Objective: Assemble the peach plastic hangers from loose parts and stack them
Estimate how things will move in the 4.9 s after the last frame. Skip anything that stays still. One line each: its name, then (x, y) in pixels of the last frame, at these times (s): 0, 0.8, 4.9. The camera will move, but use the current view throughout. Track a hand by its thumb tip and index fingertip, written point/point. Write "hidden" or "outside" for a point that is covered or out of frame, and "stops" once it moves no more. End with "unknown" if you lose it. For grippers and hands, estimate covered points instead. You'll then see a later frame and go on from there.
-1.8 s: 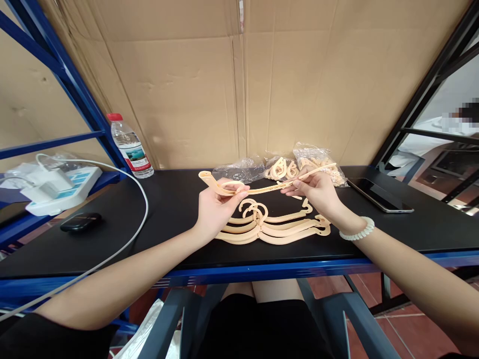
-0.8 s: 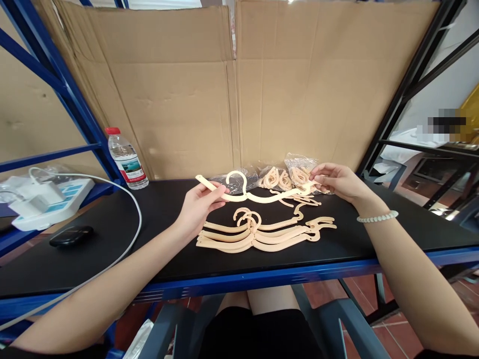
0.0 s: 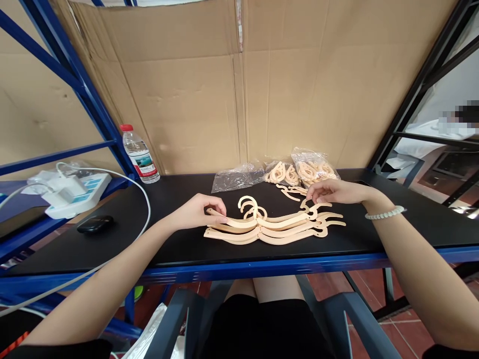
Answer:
peach plastic hanger: (257, 220) (259, 220) (265, 212)
stack of peach hangers: (258, 233) (259, 233) (266, 224)
left hand: (228, 222)/(225, 221) (238, 254)/(245, 222) (227, 202)/(227, 206)
right hand: (314, 204)/(309, 204) (308, 245)/(285, 219) unknown

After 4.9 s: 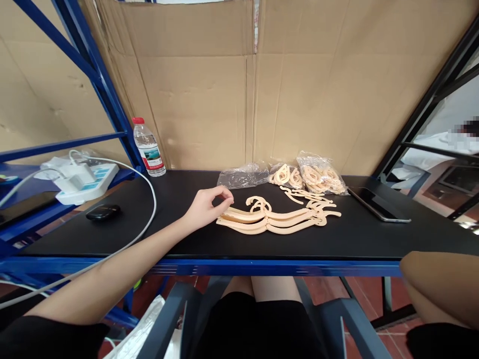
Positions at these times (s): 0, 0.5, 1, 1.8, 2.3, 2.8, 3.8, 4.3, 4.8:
peach plastic hanger: (266, 212) (266, 212) (266, 212) (266, 212) (266, 212) (266, 212) (266, 212) (281, 208) (273, 196)
stack of peach hangers: (266, 224) (266, 224) (266, 224) (266, 224) (266, 224) (266, 224) (266, 224) (281, 219) (273, 206)
pile of small peach hanger parts: (305, 195) (305, 195) (305, 195) (305, 195) (305, 196) (294, 194) (272, 187) stops
left hand: (232, 199)/(232, 203) (232, 198)/(232, 202) (236, 205)/(236, 200) (242, 224)/(246, 210) (239, 203)/(238, 202) (241, 212)/(242, 206) (255, 225)/(259, 217) (255, 222)/(261, 217) (253, 208)/(256, 204)

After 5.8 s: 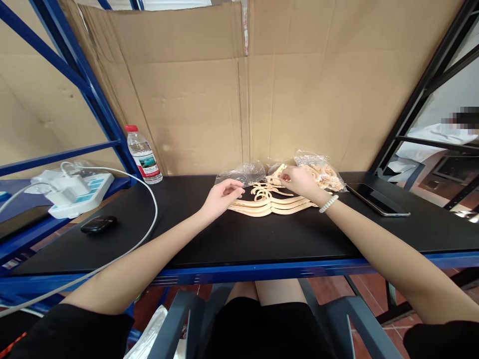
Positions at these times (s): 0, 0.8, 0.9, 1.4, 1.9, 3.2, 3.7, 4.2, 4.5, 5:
peach plastic hanger: (271, 198) (271, 199) (271, 199) (271, 200) (272, 189) (288, 189) (300, 198) (292, 205) (300, 204) (301, 202)
peach hanger end piece: (281, 173) (256, 187) (253, 188) (233, 180) (242, 184) (248, 192) (224, 203) (228, 214) (230, 219) (232, 219)
left hand: (247, 190)/(244, 188) (262, 205)/(259, 204) (260, 203)/(257, 203) (243, 184)/(240, 189) (252, 190)/(249, 193) (259, 201)/(258, 200) (238, 203)/(238, 207) (244, 220)/(241, 223) (246, 225)/(248, 225) (248, 224)/(248, 231)
right hand: (284, 179)/(284, 184) (257, 191)/(261, 196) (258, 190)/(260, 194) (273, 200)/(275, 205) (277, 189)/(280, 195) (259, 198)/(254, 188) (270, 207)/(263, 207) (269, 224)/(272, 222) (267, 229)/(275, 220) (268, 228)/(272, 220)

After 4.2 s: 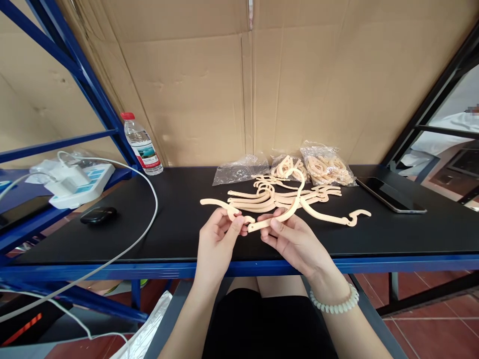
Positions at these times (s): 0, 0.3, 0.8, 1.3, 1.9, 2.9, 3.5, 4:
peach plastic hanger: (299, 200) (309, 199) (310, 197) (312, 196) (320, 198) (321, 199) stops
peach hanger end piece: (228, 208) (231, 214) (232, 214) (232, 212) (234, 212) (237, 213) stops
left hand: (246, 215)/(242, 218) (247, 221)/(249, 221) (250, 220)/(249, 227) (251, 222)/(245, 230) (254, 228)/(248, 226) (258, 229)/(252, 234) stops
right hand: (272, 221)/(276, 218) (270, 226)/(279, 216) (271, 225)/(276, 216) (273, 226)/(280, 214) (266, 230)/(276, 226) (263, 234)/(274, 230) (264, 234)/(275, 229) (265, 231)/(277, 227)

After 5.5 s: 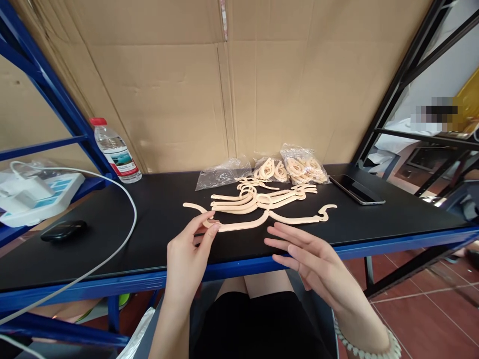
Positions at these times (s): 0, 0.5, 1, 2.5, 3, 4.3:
peach plastic hanger: (267, 212) (265, 212) (274, 223) (267, 224) stops
peach hanger end piece: (204, 212) (194, 229) (194, 235) (204, 219) stops
left hand: (217, 223)/(215, 212) (207, 237)/(209, 223) (221, 240)/(224, 231) (236, 214)/(235, 199) (232, 203)/(235, 199) (228, 176)/(230, 175)
right hand: (290, 240)/(279, 225) (311, 224)/(303, 221) (324, 230)/(315, 232) (284, 205)/(275, 194) (278, 201)/(276, 196) (269, 165)/(270, 171)

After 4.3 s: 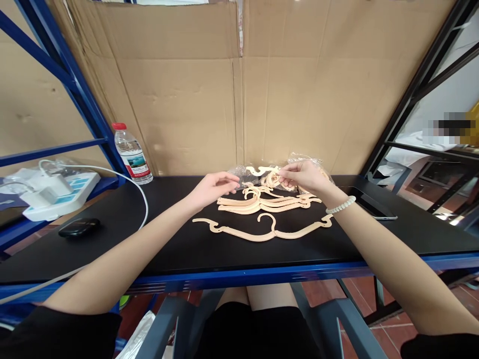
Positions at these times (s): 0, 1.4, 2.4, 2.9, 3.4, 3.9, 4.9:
peach plastic hanger: (260, 198) (264, 194) (280, 180) (281, 178) (279, 182) (276, 181) (277, 173)
peach hanger end piece: (263, 171) (219, 179) (220, 181) (222, 183) (224, 187) (218, 185) (208, 177)
left hand: (238, 183)/(239, 182) (226, 184)/(227, 182) (238, 193)/(234, 189) (237, 197)/(234, 195) (237, 199)/(234, 197) (234, 194)/(229, 192) (233, 189)/(224, 184)
right hand: (278, 173)/(278, 180) (266, 195)/(268, 194) (269, 186)/(272, 190) (271, 184)/(276, 190) (269, 185)/(272, 190) (268, 185)/(272, 192) unknown

